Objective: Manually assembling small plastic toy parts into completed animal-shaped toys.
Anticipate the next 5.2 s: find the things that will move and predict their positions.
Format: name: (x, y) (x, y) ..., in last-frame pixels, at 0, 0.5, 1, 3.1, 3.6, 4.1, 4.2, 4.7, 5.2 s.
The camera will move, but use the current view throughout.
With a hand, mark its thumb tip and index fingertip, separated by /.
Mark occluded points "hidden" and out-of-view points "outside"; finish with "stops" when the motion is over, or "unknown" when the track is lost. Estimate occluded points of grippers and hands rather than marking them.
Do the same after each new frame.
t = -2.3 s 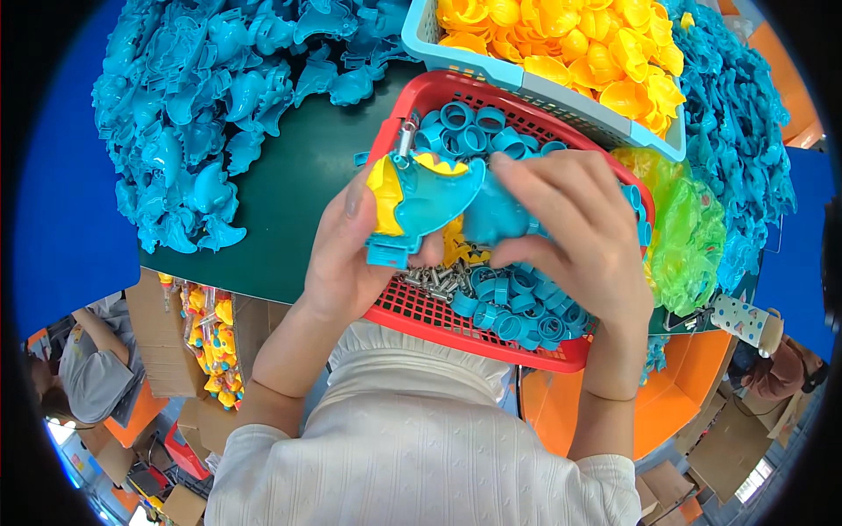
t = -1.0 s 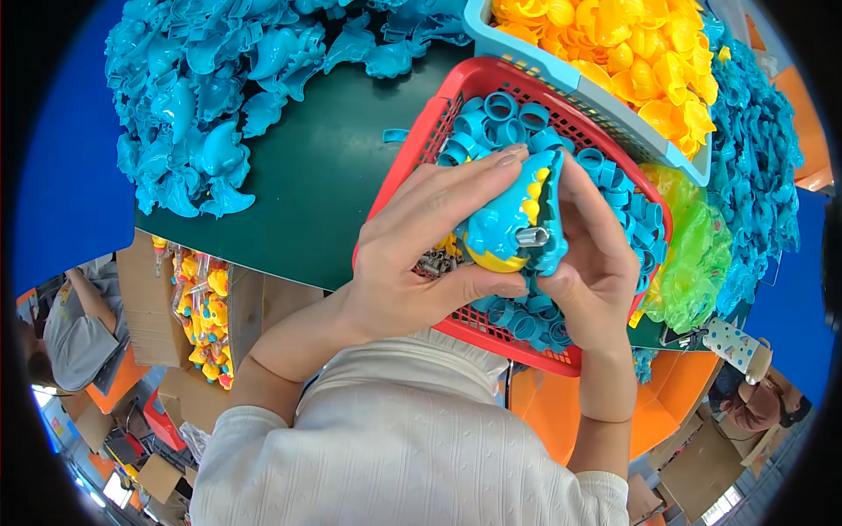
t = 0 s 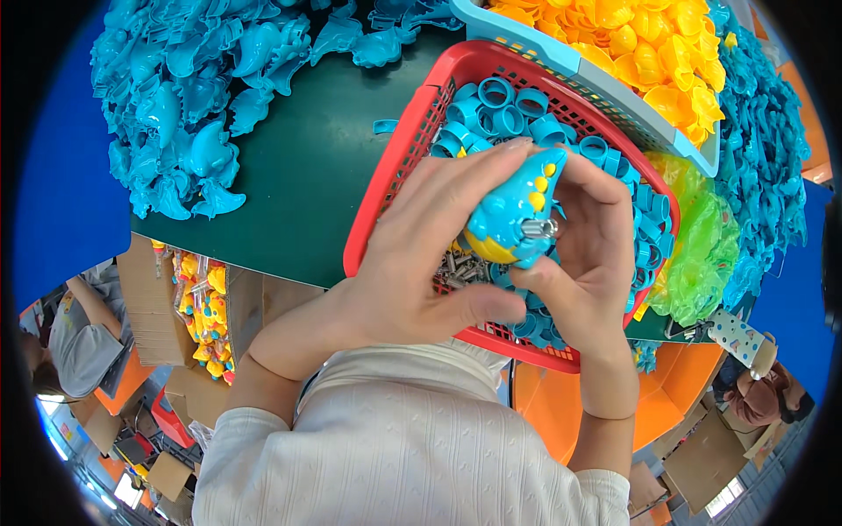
blue and yellow toy body with spring: (510, 213) (521, 221) (522, 230) (489, 216) (503, 210) (482, 212) (497, 208) (497, 220) (481, 240)
blue toy cover shell half: (550, 204) (526, 238) (527, 248) (491, 200) (502, 186) hidden hidden hidden hidden
left hand: (523, 309)/(524, 158) (525, 279)/(523, 172) (522, 281)/(526, 180) (493, 288)/(490, 170) (500, 281)/(481, 137) (466, 209)/(436, 127) (507, 265)/(478, 141) (528, 297)/(504, 162) (521, 311)/(476, 174)
right hand: (507, 283)/(561, 150) (537, 253)/(559, 171) (533, 263)/(559, 200) (531, 269)/(545, 192) (567, 254)/(560, 192) (507, 292)/(521, 202) (522, 274)/(541, 198) (535, 261)/(530, 182) (530, 277)/(526, 212)

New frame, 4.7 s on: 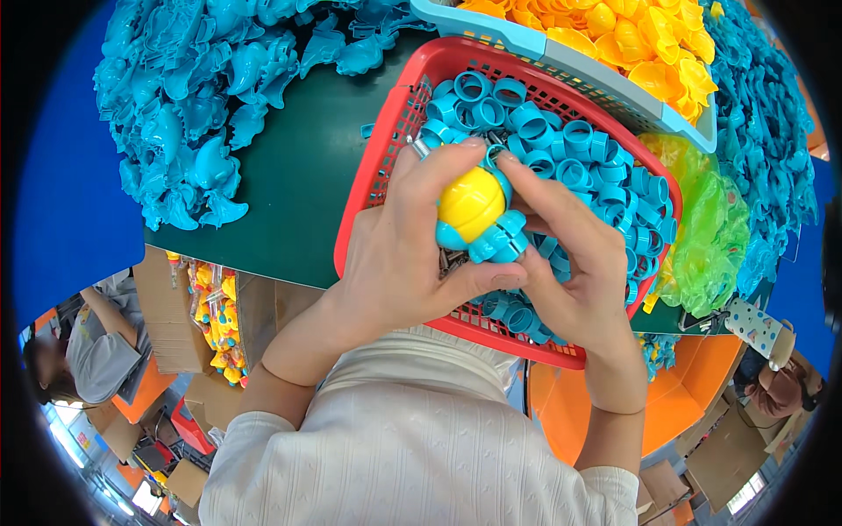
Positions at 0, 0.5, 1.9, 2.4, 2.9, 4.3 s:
blue and yellow toy body with spring: (476, 210) (460, 231) (464, 194) (483, 221) (468, 232) (471, 230)
left hand: (516, 288)/(473, 151) (509, 302)/(445, 164) (492, 274)/(436, 115) (482, 283)/(460, 142) (497, 310)/(472, 170) (514, 308)/(488, 178)
right hand: (522, 251)/(506, 170) (517, 268)/(503, 200) (490, 261)/(505, 170) (506, 267)/(526, 177) (495, 272)/(507, 190) (502, 282)/(508, 190)

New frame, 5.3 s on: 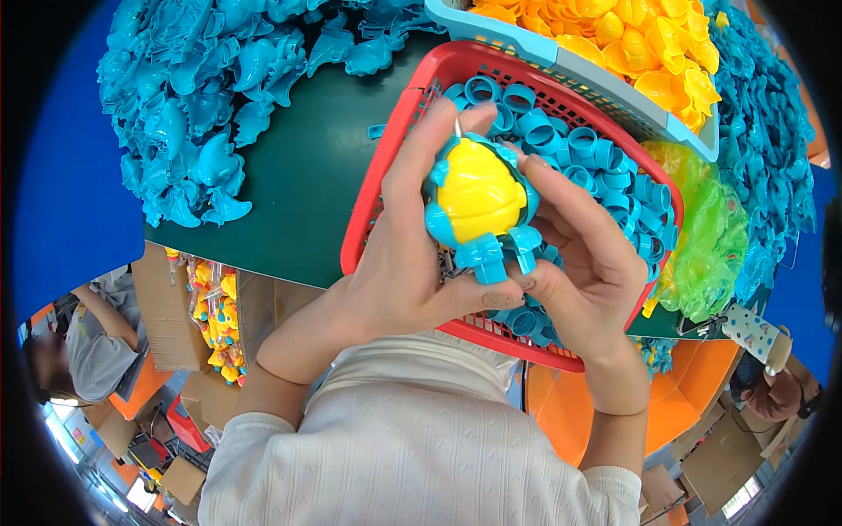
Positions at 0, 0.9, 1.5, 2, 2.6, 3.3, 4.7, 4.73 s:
blue and yellow toy body with spring: (476, 204) (486, 215) (482, 203) (509, 216) (489, 228) (483, 214) (463, 200) (463, 203)
left hand: (527, 309)/(450, 110) (482, 251)/(462, 143) (489, 240)/(461, 130) (478, 271)/(467, 151) (499, 311)/(481, 172) (491, 284)/(467, 146) (481, 262)/(452, 144) (484, 265)/(457, 147)
right hand: (507, 284)/(534, 167) (533, 242)/(523, 167) (497, 263)/(518, 163) (520, 259)/(557, 170) (518, 280)/(541, 178) (527, 248)/(549, 187) (551, 221)/(563, 199) (552, 225)/(564, 200)

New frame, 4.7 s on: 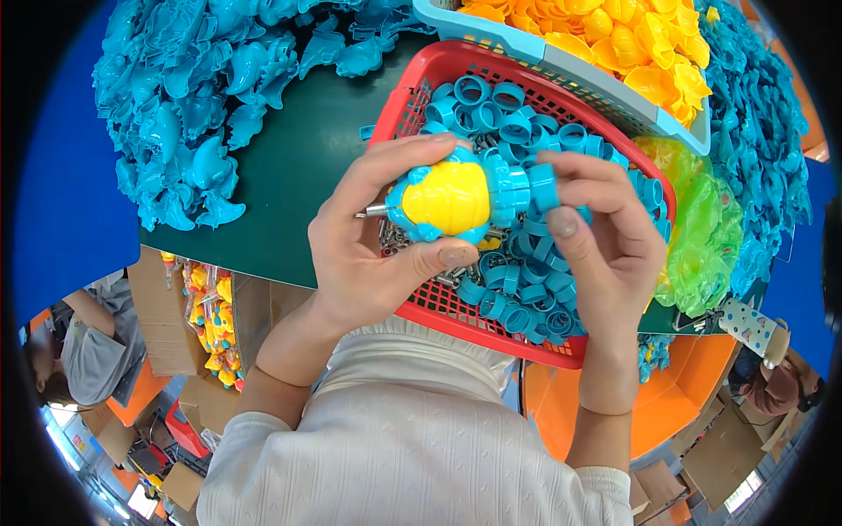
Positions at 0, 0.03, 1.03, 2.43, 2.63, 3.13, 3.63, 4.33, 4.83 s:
blue and yellow toy body with spring: (451, 197) (451, 200) (465, 215) (491, 220) (490, 220) (753, 343) hidden hidden hidden
blue plastic ring: (542, 187) (535, 192) (532, 215) (553, 238) (551, 240) hidden hidden hidden hidden
bunch of blue shell halves: (182, 171) (182, 171) (182, 171) (182, 171) (182, 171) (182, 171) (182, 171) (182, 171) (162, 189)
left hand: (471, 259)/(439, 142) (474, 262)/(444, 144) (481, 286)/(469, 165) (477, 290)/(463, 205) (479, 291)/(466, 220) (307, 182)/(313, 134) (328, 177)/(335, 145) (265, 133)/(253, 116) (154, 198)/(130, 201)
right hand: (541, 216)/(552, 194) (542, 220)/(553, 195) (514, 250)/(529, 190) (576, 188)/(525, 218) (571, 187)/(524, 224) (743, 359)/(744, 334) (724, 348)/(727, 331) (573, 203)/(562, 180) (586, 204)/(575, 186)

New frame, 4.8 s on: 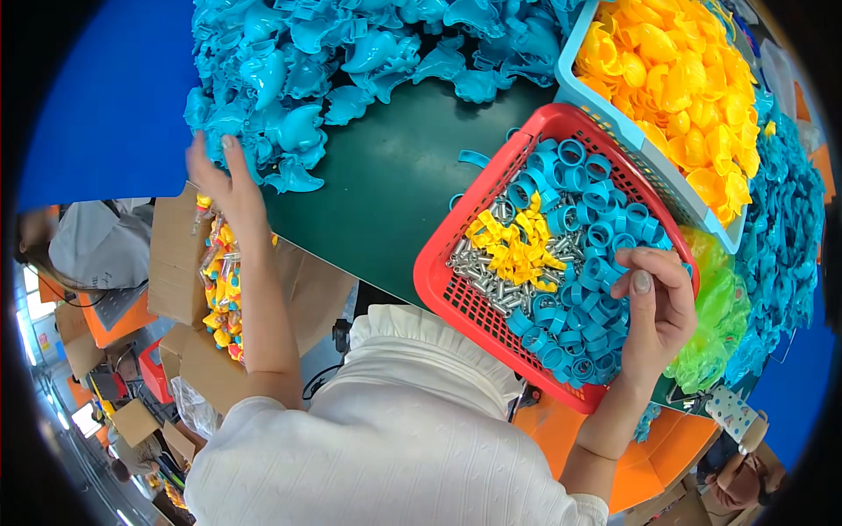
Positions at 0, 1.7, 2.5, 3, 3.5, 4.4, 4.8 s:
blue dinosaur shell half: hidden hidden hidden (325, 159) (567, 279) (535, 199) (537, 203)
bunch of blue shell halves: (257, 131) (338, 147) stops
left hand: (233, 138)/(203, 130) (225, 142)/(209, 140) (343, 143)/(336, 124) (358, 148)/(357, 133) (557, 339)/(591, 255) (529, 207)/(531, 152) (521, 203)/(532, 153)
right hand: (639, 273)/(635, 257) (644, 267)/(641, 251) (631, 262)/(627, 249) (604, 271)/(605, 250) (592, 286)/(607, 251) (568, 261)/(577, 248) (556, 292)/(563, 277)

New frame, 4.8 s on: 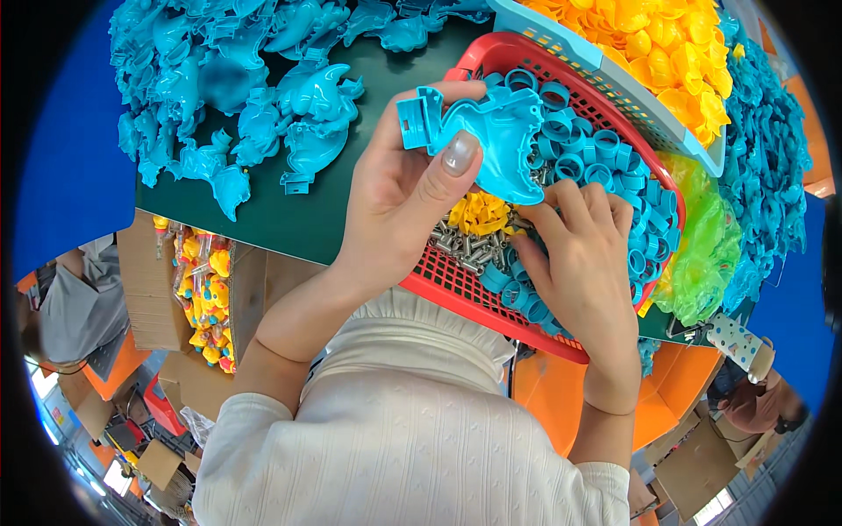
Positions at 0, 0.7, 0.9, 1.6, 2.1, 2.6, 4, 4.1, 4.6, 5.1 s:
blue dinosaur shell half: (484, 142) (492, 151) (489, 150) (506, 194) (502, 196) (495, 184) (481, 151) (482, 162) (517, 198) (514, 212)
small metal spring: hidden hidden hidden (561, 203) (561, 207) (544, 213) (538, 107) (538, 114) (568, 149) (547, 150)
small yellow plastic insert: hidden hidden hidden hidden hidden hidden hidden (521, 218) (585, 186) (561, 186)
left hand: (462, 144)/(470, 88) (486, 160)/(477, 98) (486, 160)/(475, 97) (518, 222)/(509, 156) (513, 218)/(508, 152) (522, 206)/(514, 158) (523, 194)/(470, 86) (529, 226)/(468, 90) (533, 254)/(534, 113) (535, 286)/(516, 146)
right hand: (529, 239)/(534, 222) (526, 238)/(534, 227) (529, 239)/(536, 225) (562, 220)/(571, 209) (560, 223)/(575, 217) (548, 228)/(559, 223) (535, 231)/(538, 226) (549, 221)/(551, 216) (592, 200)/(591, 153) (568, 214)/(586, 192)

